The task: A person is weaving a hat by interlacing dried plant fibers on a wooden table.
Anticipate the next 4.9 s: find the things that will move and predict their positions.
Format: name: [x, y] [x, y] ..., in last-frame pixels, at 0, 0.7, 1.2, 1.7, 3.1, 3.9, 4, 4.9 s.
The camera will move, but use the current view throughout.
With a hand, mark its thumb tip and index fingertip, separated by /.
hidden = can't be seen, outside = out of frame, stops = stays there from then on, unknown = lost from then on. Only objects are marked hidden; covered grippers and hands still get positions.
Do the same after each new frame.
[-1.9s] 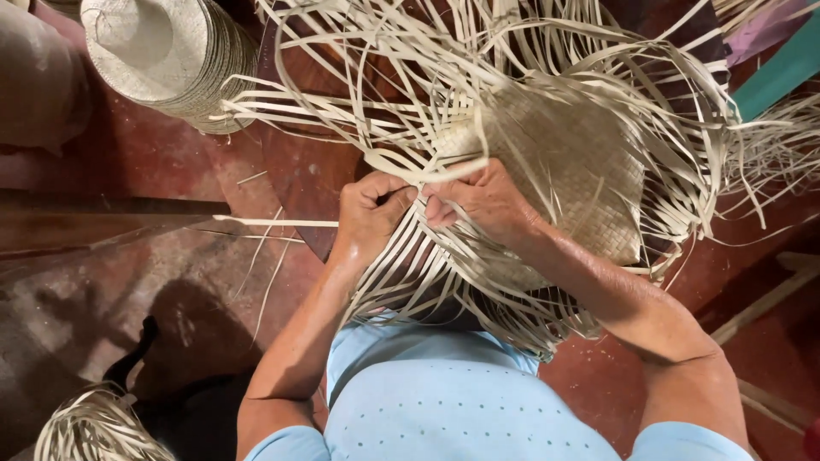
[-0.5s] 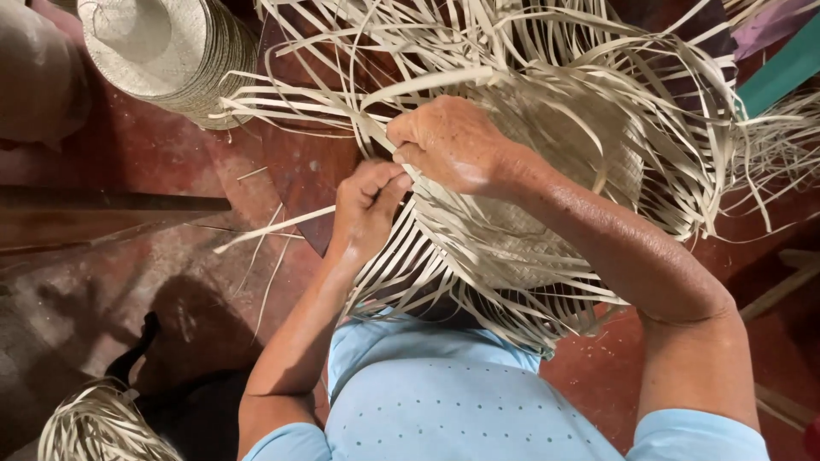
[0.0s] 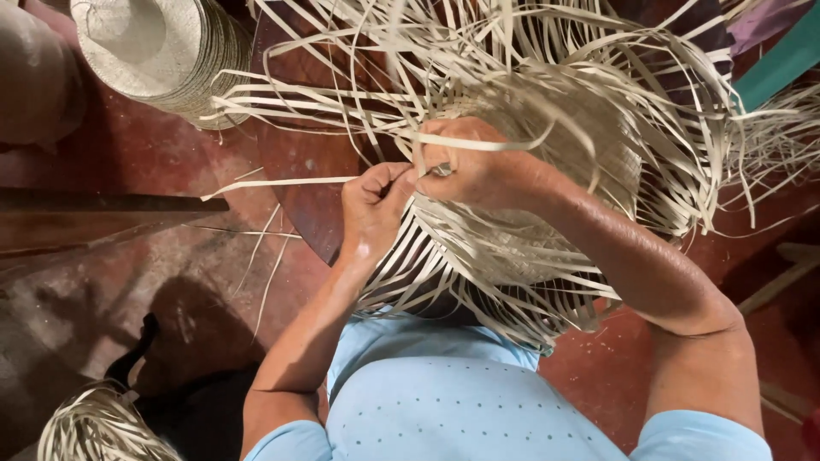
left hand: [420, 170]/[424, 173] [417, 172]/[418, 172] [416, 180]/[411, 196] [410, 170]/[418, 190] [437, 164]/[427, 188] [424, 166]/[426, 176] [426, 169]/[428, 177] [434, 177]/[416, 191]
right hand: [418, 184]/[442, 184] [442, 190]/[437, 195] [413, 148]/[383, 139] [439, 197]/[478, 205] [424, 152]/[400, 125] [478, 177]/[487, 173] [472, 170]/[487, 190] [433, 149]/[459, 185]

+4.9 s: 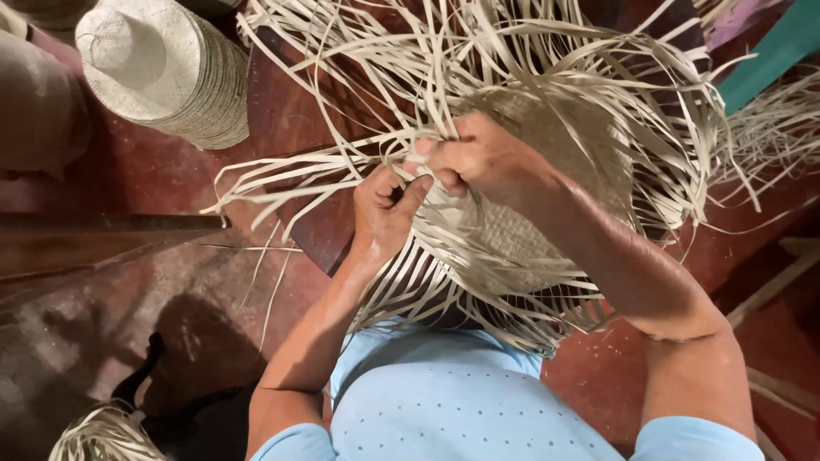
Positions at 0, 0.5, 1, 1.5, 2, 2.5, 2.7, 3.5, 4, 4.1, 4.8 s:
left hand: [425, 183]/[408, 196] [418, 168]/[408, 196] [417, 161]/[412, 186] [434, 168]/[429, 183] [437, 168]/[435, 178] [256, 50]/[252, 85] [255, 105]/[213, 103] [423, 168]/[414, 165] [425, 169]/[417, 168] [429, 174]/[424, 175] [430, 161]/[421, 167]
right hand: [419, 154]/[446, 188] [416, 146]/[416, 154] [432, 156]/[465, 162] [571, 164]/[628, 88] [470, 230]/[497, 220] [466, 265]/[505, 252] [479, 249]/[503, 258] [464, 235]/[476, 233] [434, 154]/[422, 160] [429, 151]/[415, 158] [407, 177]/[405, 176]

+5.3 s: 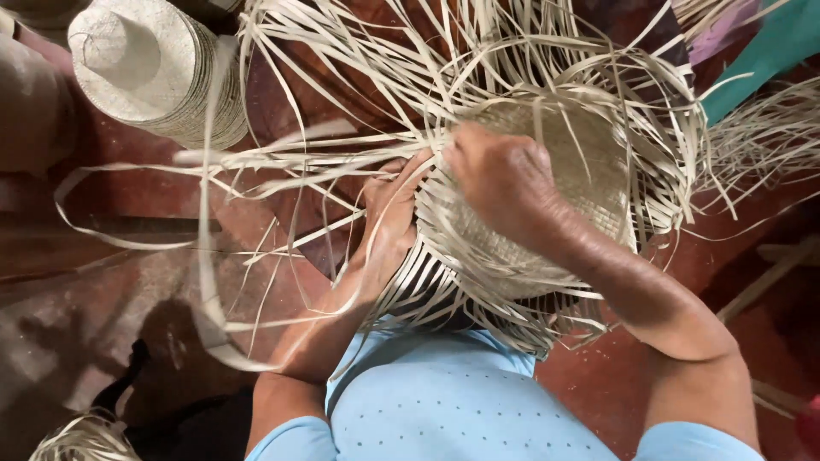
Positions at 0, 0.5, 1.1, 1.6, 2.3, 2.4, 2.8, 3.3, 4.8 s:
left hand: [426, 154]/[419, 171] [230, 23]/[242, 25] [382, 213]/[369, 207] [404, 196]/[403, 196] [410, 203]/[412, 207] [412, 201]/[414, 205] [413, 203]/[414, 200] [417, 193]/[418, 196] [426, 195]/[420, 197]
right hand: [419, 201]/[436, 222] [447, 206]/[454, 227] [421, 182]/[431, 199] [416, 192]/[436, 215] [443, 195]/[457, 209] [447, 170]/[452, 176] [407, 183]/[404, 184] [402, 171]/[402, 180] [427, 174]/[440, 195]

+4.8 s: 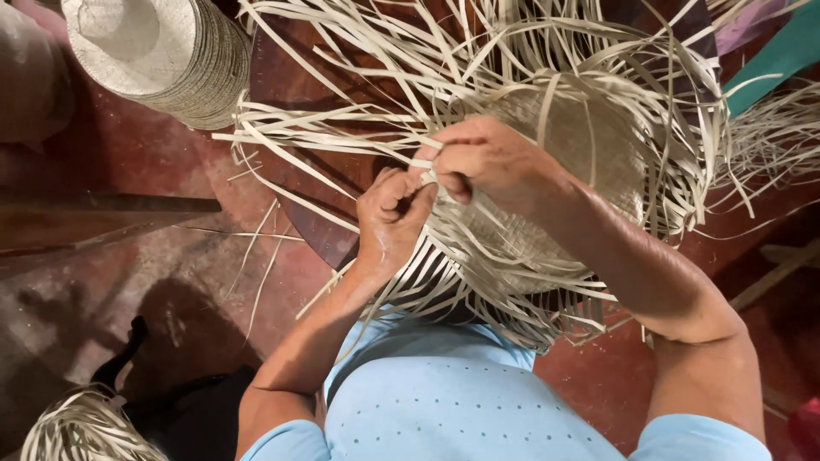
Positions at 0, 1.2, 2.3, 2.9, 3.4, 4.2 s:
left hand: [435, 187]/[429, 189] [428, 169]/[433, 173] [446, 174]/[446, 170] [450, 165]/[451, 175] [454, 162]/[455, 178] [466, 167]/[466, 174]
right hand: [438, 165]/[451, 189] [457, 189]/[478, 193] [435, 141]/[454, 163] [458, 210]/[477, 212] [472, 184]/[504, 202] [444, 142]/[450, 152]

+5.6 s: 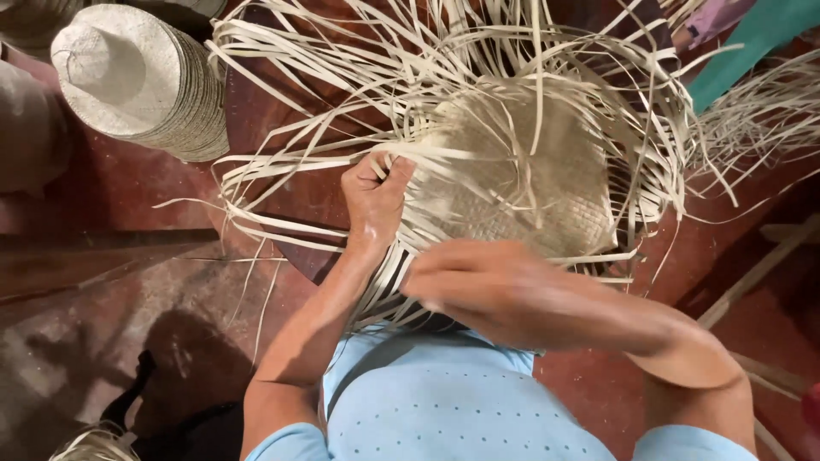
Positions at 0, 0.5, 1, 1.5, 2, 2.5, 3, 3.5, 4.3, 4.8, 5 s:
partly woven palm-fiber hat: [515, 179] [514, 181] [501, 173] [498, 173] [510, 182] [505, 172] [523, 174] [530, 171] [531, 160] [536, 150] [535, 144]
left hand: [409, 158]/[405, 173] [349, 132]/[350, 149] [248, 56]/[242, 67] [351, 232]/[345, 235] [388, 183]/[390, 179] [420, 202]/[421, 183] [450, 192]/[455, 178] [458, 169]/[465, 172] [430, 122]/[433, 133] [388, 267]/[378, 257] [451, 344]/[462, 348]
right hand: [433, 266]/[438, 278] [476, 234]/[492, 247] [560, 240]/[571, 252] [465, 280]/[483, 218] [439, 316]/[430, 287] [475, 303]/[461, 283] [460, 255]/[501, 198] [474, 231]/[501, 181] [444, 312]/[487, 230] [492, 266]/[505, 224] [500, 259]/[510, 245]

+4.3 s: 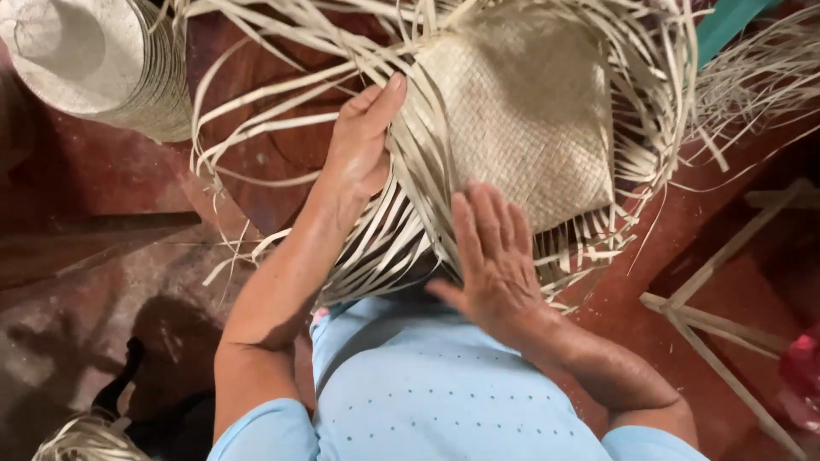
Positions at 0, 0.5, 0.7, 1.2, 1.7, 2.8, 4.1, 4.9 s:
partly woven palm-fiber hat: [510, 125] [517, 116] [516, 110] [519, 99] [493, 161] [494, 124] [495, 120] [489, 143]
left hand: [401, 87]/[405, 99] [360, 244]/[349, 234] [431, 321]/[443, 325] [277, 205]/[381, 220] outside/[313, 22] [347, 98]/[371, 119] [391, 133]/[388, 150] [402, 156]/[403, 150]
right hand: [426, 289]/[465, 202] [475, 240]/[486, 196] [483, 233]/[492, 218] [499, 254]/[516, 241] [457, 303]/[465, 313] [437, 257]/[445, 258] [531, 124]/[536, 113] [388, 125]/[404, 149]

